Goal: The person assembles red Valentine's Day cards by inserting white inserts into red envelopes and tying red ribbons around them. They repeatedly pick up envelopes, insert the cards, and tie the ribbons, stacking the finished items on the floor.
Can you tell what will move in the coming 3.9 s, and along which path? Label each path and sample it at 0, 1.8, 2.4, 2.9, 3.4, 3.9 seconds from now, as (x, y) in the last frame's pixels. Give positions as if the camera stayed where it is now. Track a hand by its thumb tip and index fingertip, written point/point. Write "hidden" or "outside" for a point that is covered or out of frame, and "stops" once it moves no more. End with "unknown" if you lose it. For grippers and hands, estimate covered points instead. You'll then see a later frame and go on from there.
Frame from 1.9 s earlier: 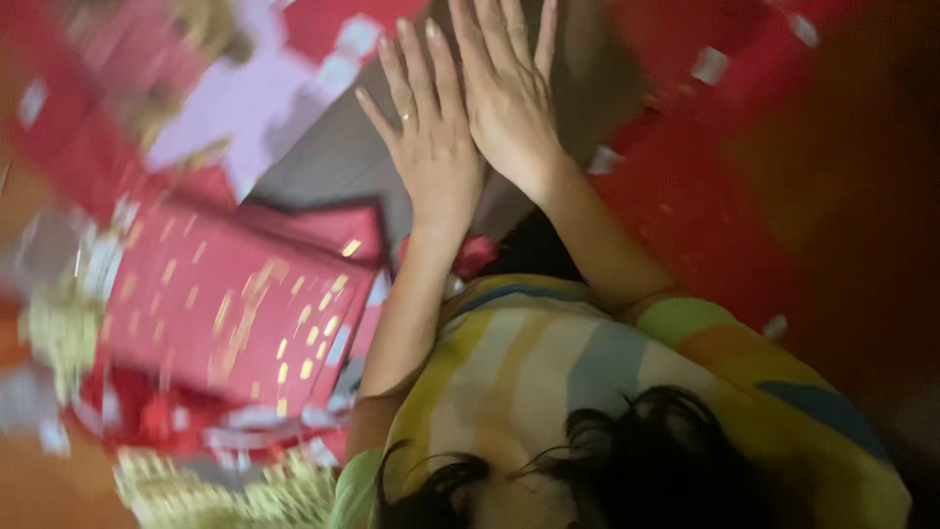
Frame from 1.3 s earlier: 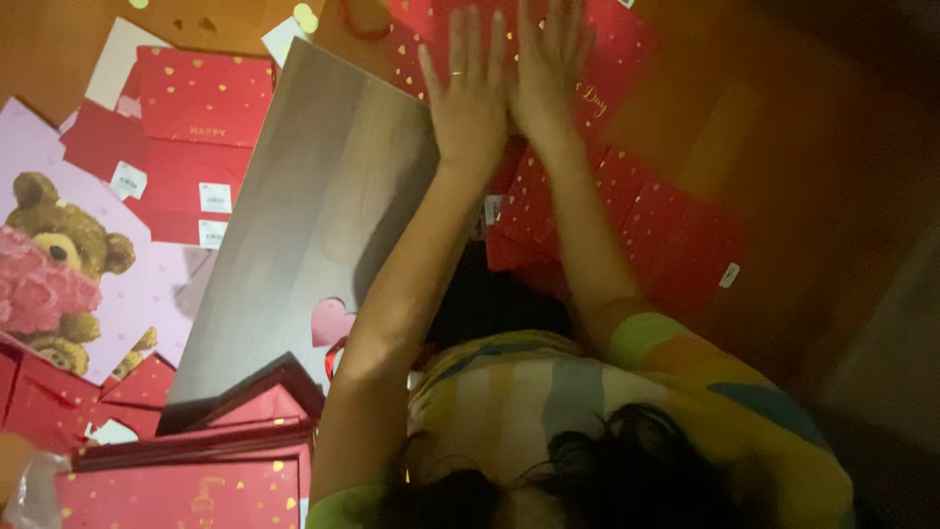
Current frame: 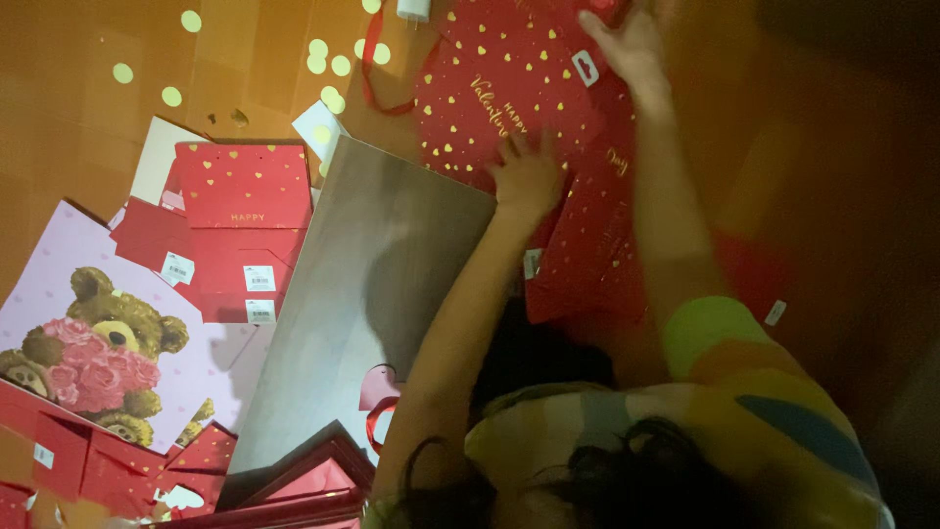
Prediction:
bunch of red gift bags with gold hearts: (507, 96) (523, 119) (256, 457) (274, 458) (268, 481) (268, 485)
left hand: (567, 166)/(547, 119) (449, 265)/(399, 245) (310, 438)/(201, 489) (298, 423)/(215, 473) stops
right hand: outside (538, 49)/(542, 15) (256, 356)/(234, 349) (217, 379)/(208, 353) unknown

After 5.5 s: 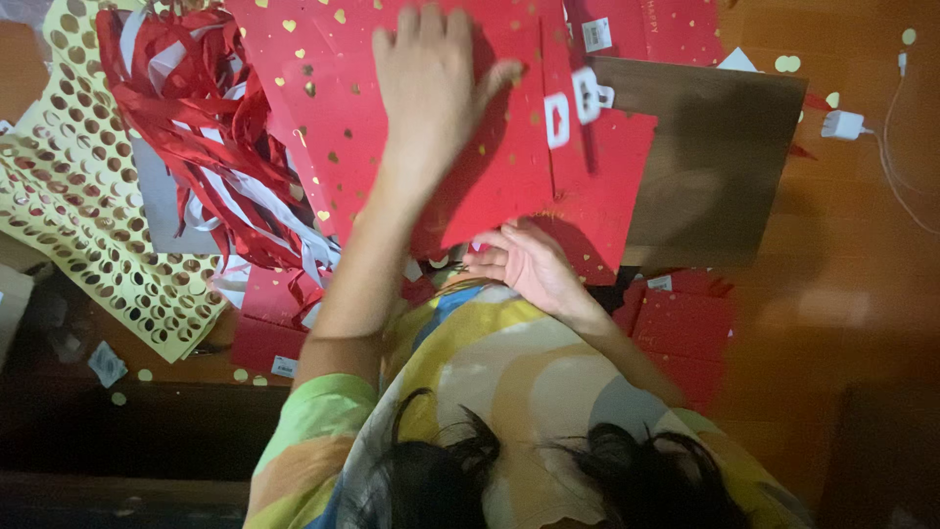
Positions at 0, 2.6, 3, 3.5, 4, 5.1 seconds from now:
thick stack of red Valentine gift bags: (441, 154) (447, 55) (419, 78) (393, 123) (407, 125) (470, 135)
left hand: (511, 66)/(457, 40) outside (309, 80)/(216, 45) (357, 116)/(245, 68) (383, 166)/(284, 125) (391, 129)/(331, 73)
right hand: (513, 223)/(493, 220) (568, 22)/outside (495, 91)/(505, 63) (427, 67)/outside (463, 88)/(471, 58) (564, 108)/(591, 43)

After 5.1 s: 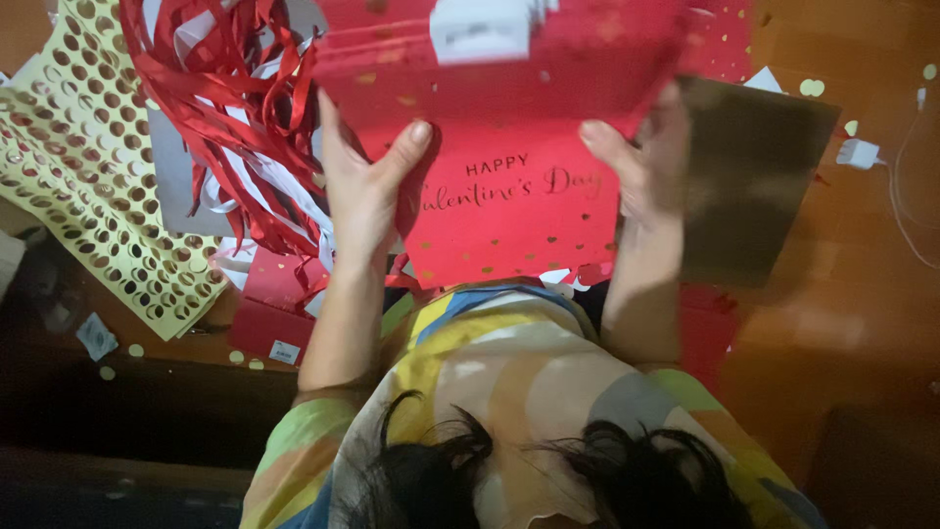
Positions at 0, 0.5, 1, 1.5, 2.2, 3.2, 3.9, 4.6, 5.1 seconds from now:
thick stack of red Valentine gift bags: (502, 147) (532, 118) (542, 145) (541, 158) (544, 155) (575, 141) (544, 141) (545, 111) (549, 103)
left hand: (429, 136)/(370, 72) (488, 169)/(382, 45) (485, 169)/(410, 72) (485, 164)/(410, 70) (490, 166)/(414, 69) (504, 173)/(438, 74) (490, 178)/(400, 68) (490, 163)/(414, 56) (495, 122)/(406, 32)
right hand: (597, 129)/(630, 67) (607, 175)/(626, 124) (621, 217)/(702, 119) (615, 195)/(675, 103) (767, 125)/(787, 99) (789, 102)/(791, 106) (799, 135)/(811, 117) (744, 110)/(740, 85) (741, 110)/(756, 28)

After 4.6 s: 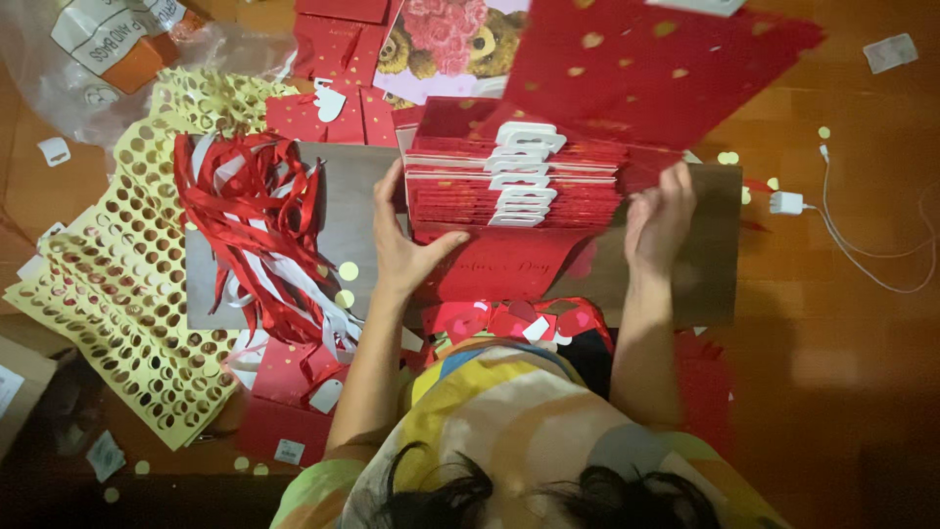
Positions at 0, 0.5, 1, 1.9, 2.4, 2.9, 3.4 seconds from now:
thick stack of red Valentine gift bags: (511, 191) (509, 181) (512, 169) (495, 211) (456, 202) (409, 207) (404, 220)
left hand: (471, 235)/(400, 161) (471, 204)/(393, 147) (469, 199)/(397, 134) (465, 229)/(411, 170) (423, 147)/(400, 87) unknown
right hand: (672, 170)/(665, 153) (654, 162)/(651, 109) (616, 154)/(669, 90) (521, 256)/(575, 139) (546, 210)/(624, 108) (514, 226)/(543, 182) (551, 167)/(543, 153)

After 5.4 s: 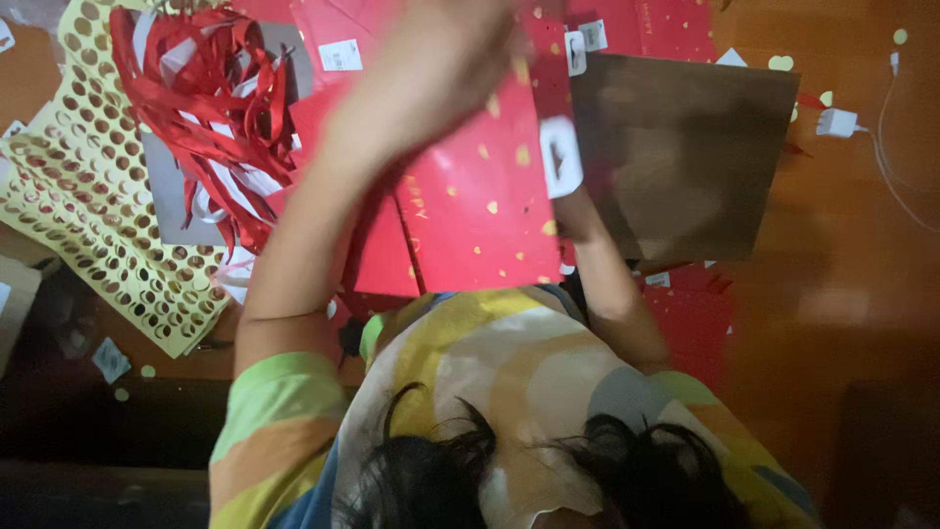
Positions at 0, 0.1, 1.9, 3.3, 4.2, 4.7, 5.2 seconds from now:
thick stack of red Valentine gift bags: (433, 184) (422, 191) (420, 135) (426, 170) (430, 157) stops
red gold-heart gift bags with barcode labels: (646, 29) (646, 29) (646, 29) (646, 29) (646, 29) (646, 29) (638, 6)
left hand: (505, 51)/(504, 13) (521, 136)/(526, 55) unknown
right hand: (502, 163)/(514, 111) (501, 166)/(512, 113) (517, 70)/(553, 24) (403, 108)/(409, 19) (415, 102)/(422, 24) (549, 21)/outside (582, 35)/outside

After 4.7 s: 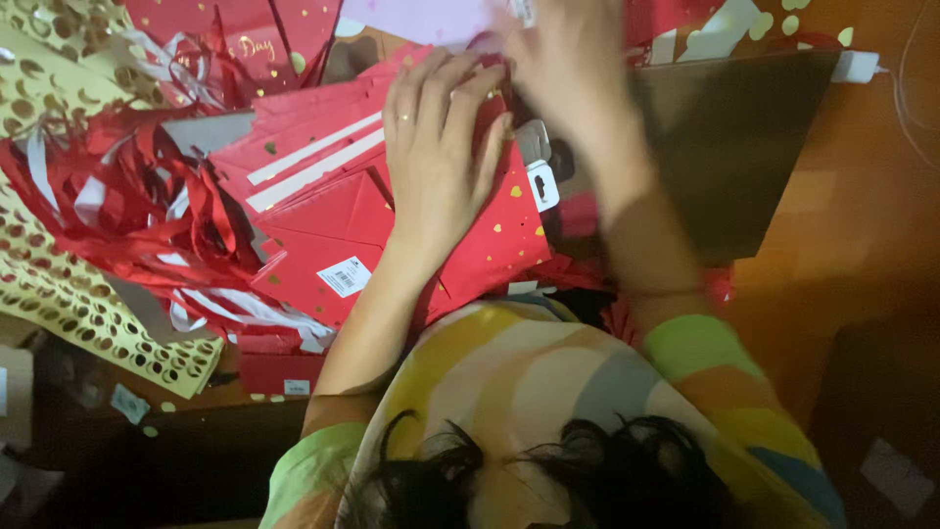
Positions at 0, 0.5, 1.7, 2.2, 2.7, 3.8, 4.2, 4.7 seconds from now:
thick stack of red Valentine gift bags: (397, 198) (393, 191) (274, 182) stops
red gold-heart gift bags with barcode labels: (668, 18) outside outside (431, 227) (427, 172) (353, 272) stops
red and white gift bag with pink picture: hidden hidden (613, 56) (613, 56) outside hidden hidden (304, 198)
left hand: (508, 122)/(492, 71) (520, 56)/(493, 19) (590, 266)/(626, 261) (539, 144)/(496, 56) (533, 102)/(497, 30) (576, 220)/(607, 222) (535, 248)/(563, 249) (529, 208)/(486, 115)
right hand: (504, 36)/outside outside outside unknown

